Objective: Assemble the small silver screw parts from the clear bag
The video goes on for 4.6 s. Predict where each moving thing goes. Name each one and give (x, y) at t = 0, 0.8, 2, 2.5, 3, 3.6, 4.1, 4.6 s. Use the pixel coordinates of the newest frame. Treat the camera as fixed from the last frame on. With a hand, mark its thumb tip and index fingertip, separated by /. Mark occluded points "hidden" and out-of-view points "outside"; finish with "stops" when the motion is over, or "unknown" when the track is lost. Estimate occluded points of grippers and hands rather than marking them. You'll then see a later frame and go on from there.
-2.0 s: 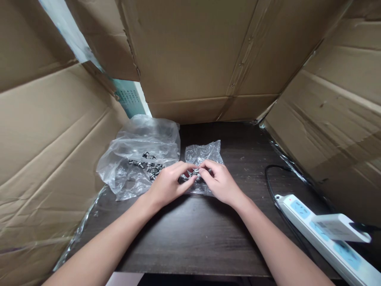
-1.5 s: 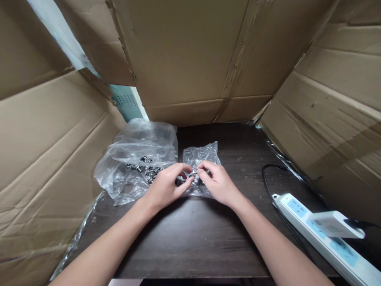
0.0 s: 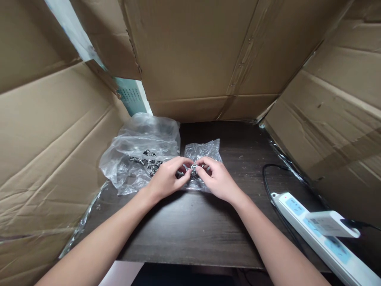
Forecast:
left hand: (190, 171)/(194, 165) (191, 175)/(191, 171) (190, 175)/(192, 172) (195, 176)/(195, 173) (195, 175)/(194, 171) stops
right hand: (197, 167)/(195, 169) (195, 168)/(195, 175) (197, 172)/(196, 176) (199, 168)/(202, 180) (199, 167)/(199, 174) (199, 168)/(194, 169) (199, 165)/(199, 174) (199, 165)/(197, 171)

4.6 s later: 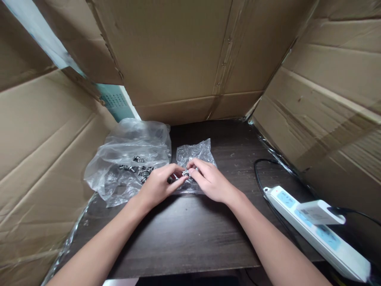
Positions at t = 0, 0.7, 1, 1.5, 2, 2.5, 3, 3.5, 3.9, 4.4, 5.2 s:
right hand: (190, 169)/(189, 174) (189, 170)/(187, 176) (190, 170)/(186, 174) (193, 171)/(185, 175) (194, 170)/(186, 173) (196, 171)/(184, 171) (199, 171)/(187, 172) (196, 172)/(187, 175) (195, 174)/(185, 170) (191, 174)/(184, 174) (186, 172)/(191, 184)

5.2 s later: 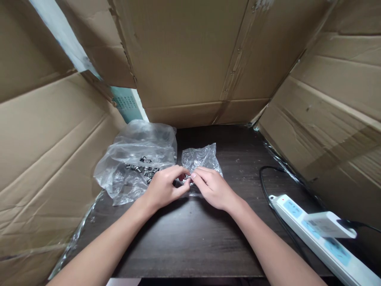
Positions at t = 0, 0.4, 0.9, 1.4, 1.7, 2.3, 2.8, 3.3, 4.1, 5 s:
right hand: (192, 174)/(197, 186) (193, 174)/(193, 182) (192, 175)/(191, 177) (194, 171)/(196, 180) (194, 171)/(199, 183) (193, 172)/(191, 178) (193, 173)/(192, 177) (194, 173)/(191, 176) (194, 170)/(199, 182) (195, 171)/(200, 183)

